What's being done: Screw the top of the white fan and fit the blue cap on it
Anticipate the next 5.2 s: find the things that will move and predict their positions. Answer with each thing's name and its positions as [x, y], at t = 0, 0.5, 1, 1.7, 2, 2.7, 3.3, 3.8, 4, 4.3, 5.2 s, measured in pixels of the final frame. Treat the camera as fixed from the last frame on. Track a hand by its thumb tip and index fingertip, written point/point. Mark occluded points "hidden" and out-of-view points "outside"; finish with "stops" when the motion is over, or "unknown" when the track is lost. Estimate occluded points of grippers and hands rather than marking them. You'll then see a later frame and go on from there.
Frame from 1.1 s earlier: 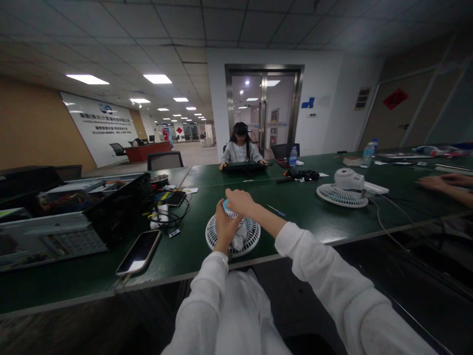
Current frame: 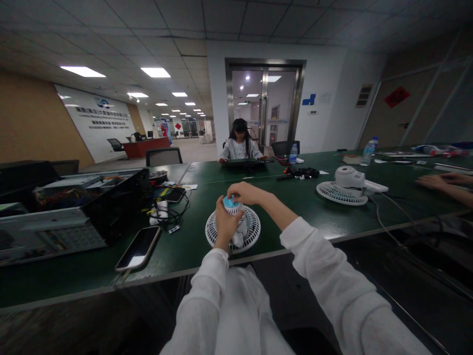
white desk fan: [236, 228] [236, 229] [236, 230] [236, 228] [237, 230] [236, 229] [236, 230] [236, 229] [235, 230] [236, 229] [250, 181]
round blue cap: [230, 202] [226, 202] [228, 203] [230, 202] [228, 202] [229, 202] [225, 201] [227, 204] [227, 204] [230, 204] [283, 178]
left hand: [240, 210]/[224, 196] [242, 210]/[224, 196] [241, 211]/[223, 196] [241, 210]/[225, 197] [241, 210]/[225, 197] [240, 211]/[225, 197] [241, 210]/[225, 196] [241, 211]/[225, 197] [241, 211]/[223, 197] [242, 212]/[218, 198] [273, 192]/[273, 172]
right hand: [235, 200]/[228, 201] [229, 195]/[227, 192] [228, 199]/[231, 198] [230, 202]/[228, 198] [229, 198]/[226, 195] [231, 194]/[230, 192] [228, 196]/[227, 193] [226, 199]/[231, 198] [228, 196]/[230, 197] [235, 202]/[228, 201] [281, 182]/[282, 183]

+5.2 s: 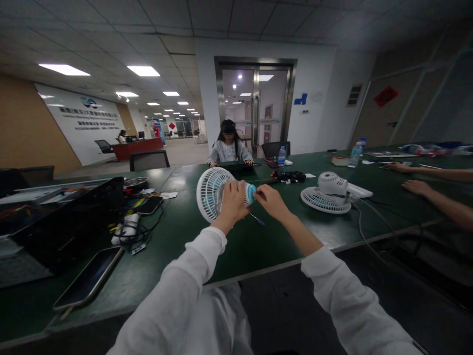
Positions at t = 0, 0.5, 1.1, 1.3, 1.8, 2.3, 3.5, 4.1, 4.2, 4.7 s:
white desk fan: [220, 194] [265, 190] [260, 186] [249, 174] [210, 236] [195, 248] stops
round blue cap: [251, 193] [288, 196] [296, 199] [302, 198] [281, 217] hidden [247, 229] stops
small screwdriver: [257, 219] [257, 219] [257, 219] [257, 219] [257, 219] [252, 217] [228, 219] stops
left hand: [245, 207]/[245, 185] [276, 207]/[288, 194] [271, 201]/[283, 194] [258, 195]/[273, 184] [208, 233]/[195, 210] [195, 238]/[184, 220] stops
right hand: [253, 195]/[255, 196] [289, 209]/[292, 209] [298, 210]/[299, 212] [303, 207]/[304, 210] [283, 222]/[286, 225] [260, 219]/[256, 220] [241, 222]/[236, 226] [191, 228]/[183, 231] stops

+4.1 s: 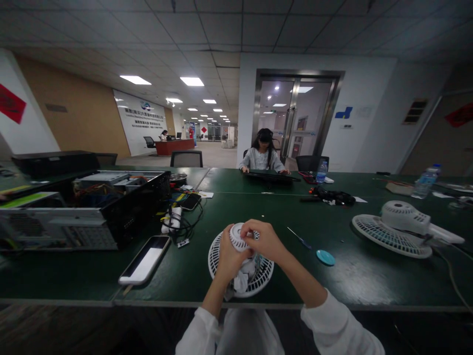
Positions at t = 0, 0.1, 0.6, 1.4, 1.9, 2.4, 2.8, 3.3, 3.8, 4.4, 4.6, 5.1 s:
small screwdriver: [301, 240] [301, 240] [301, 240] [301, 240] [300, 234] [299, 231] [266, 209] [251, 214] [244, 217] stops
right hand: [247, 238]/[241, 239] [247, 238]/[241, 239] [245, 239]/[239, 240] [248, 238]/[237, 242] [290, 227]/[286, 221] [304, 233]/[302, 232] [267, 205]/[268, 201] [250, 211]/[252, 204] [247, 209]/[239, 198] [242, 206]/[238, 199] [247, 207]/[242, 200] [248, 212]/[239, 202]

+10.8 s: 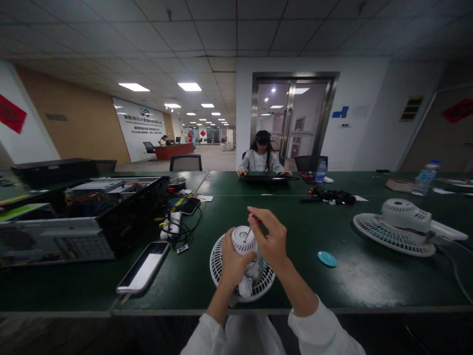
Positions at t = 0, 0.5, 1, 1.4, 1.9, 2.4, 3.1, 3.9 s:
white desk fan: [245, 262] [256, 260] stops
small screwdriver: [251, 224] [262, 221] [265, 220] [266, 219] [264, 220] [265, 221] [265, 222] [270, 223]
left hand: [252, 253]/[235, 230] [264, 249]/[249, 227] stops
right hand: [253, 219]/[245, 208] [259, 216]/[255, 207] [269, 213]/[259, 201] [270, 212]/[263, 198] [267, 213]/[259, 201] [266, 214]/[261, 202] [267, 215]/[261, 200] [270, 216]/[264, 205]

